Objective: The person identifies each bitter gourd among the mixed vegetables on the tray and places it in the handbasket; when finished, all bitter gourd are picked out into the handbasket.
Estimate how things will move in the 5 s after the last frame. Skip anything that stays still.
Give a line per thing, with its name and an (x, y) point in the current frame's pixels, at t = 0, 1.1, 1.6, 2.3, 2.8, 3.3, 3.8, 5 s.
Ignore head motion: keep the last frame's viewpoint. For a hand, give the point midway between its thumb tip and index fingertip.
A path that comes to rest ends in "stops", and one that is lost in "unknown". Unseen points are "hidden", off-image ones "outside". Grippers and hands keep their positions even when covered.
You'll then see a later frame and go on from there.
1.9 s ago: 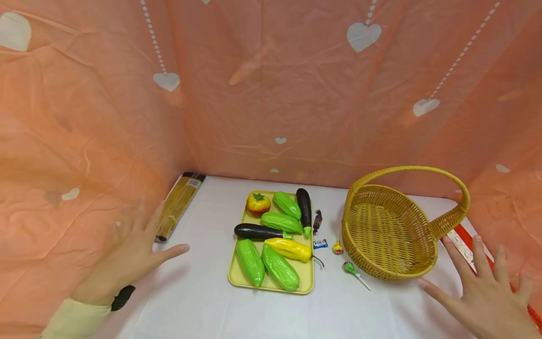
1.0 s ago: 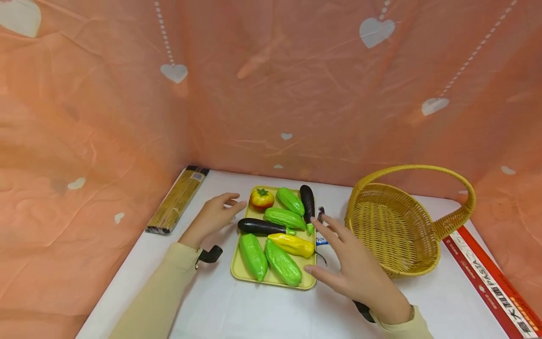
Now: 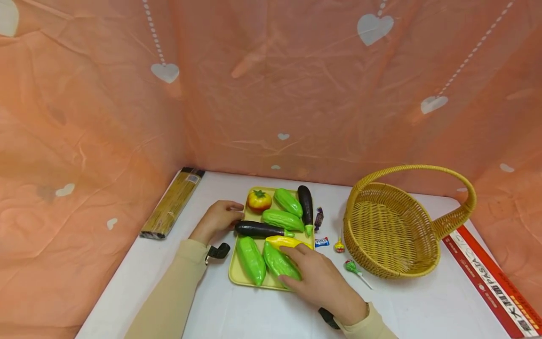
green bitter gourd: (280, 263) (288, 259) (366, 242) (392, 210) (394, 213) (394, 214) (401, 217) (401, 217)
right hand: (276, 263) (283, 260) (357, 241) (386, 211) (380, 207) (381, 215) (299, 234) (242, 256)

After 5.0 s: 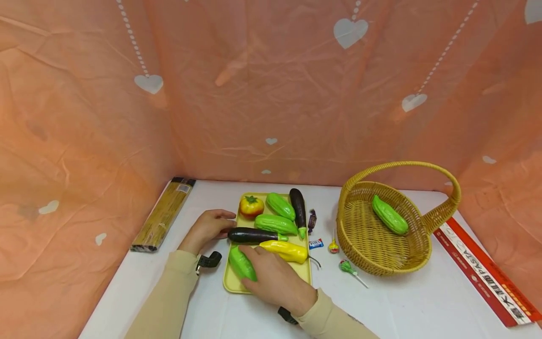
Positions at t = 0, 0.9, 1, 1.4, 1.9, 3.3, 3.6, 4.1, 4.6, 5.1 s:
green bitter gourd: (243, 266) (284, 251) (299, 250) (367, 243) (389, 235) (396, 240) stops
right hand: (237, 263) (276, 249) (292, 248) (359, 239) (382, 231) (296, 220) (277, 206) (270, 202) (272, 202) (285, 208)

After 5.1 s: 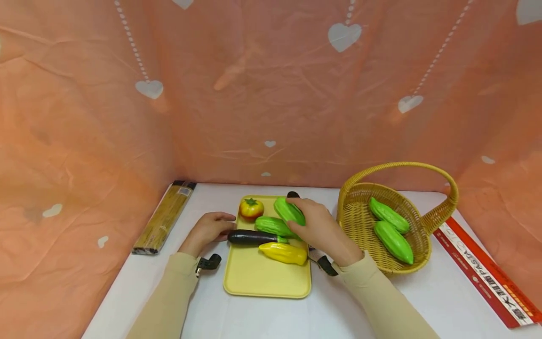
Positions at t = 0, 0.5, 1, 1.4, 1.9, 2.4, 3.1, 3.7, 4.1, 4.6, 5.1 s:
green bitter gourd: (290, 212) (347, 234) (373, 215) (370, 207) (364, 210) (349, 221) stops
green bitter gourd: (275, 226) (275, 226) (275, 226) (275, 226) (275, 226) (275, 226) (275, 226) (275, 225) (275, 226) (274, 224) (310, 227)
dark purple eggplant: (294, 197) (294, 197) (294, 197) (294, 197) (294, 197) (294, 197) (294, 197) (294, 197) (294, 197) (284, 202) (282, 215)
right hand: (284, 210) (339, 230) (368, 212) (365, 203) (358, 207) (349, 214) (273, 218) (270, 223) (269, 225) (269, 221) (307, 227)

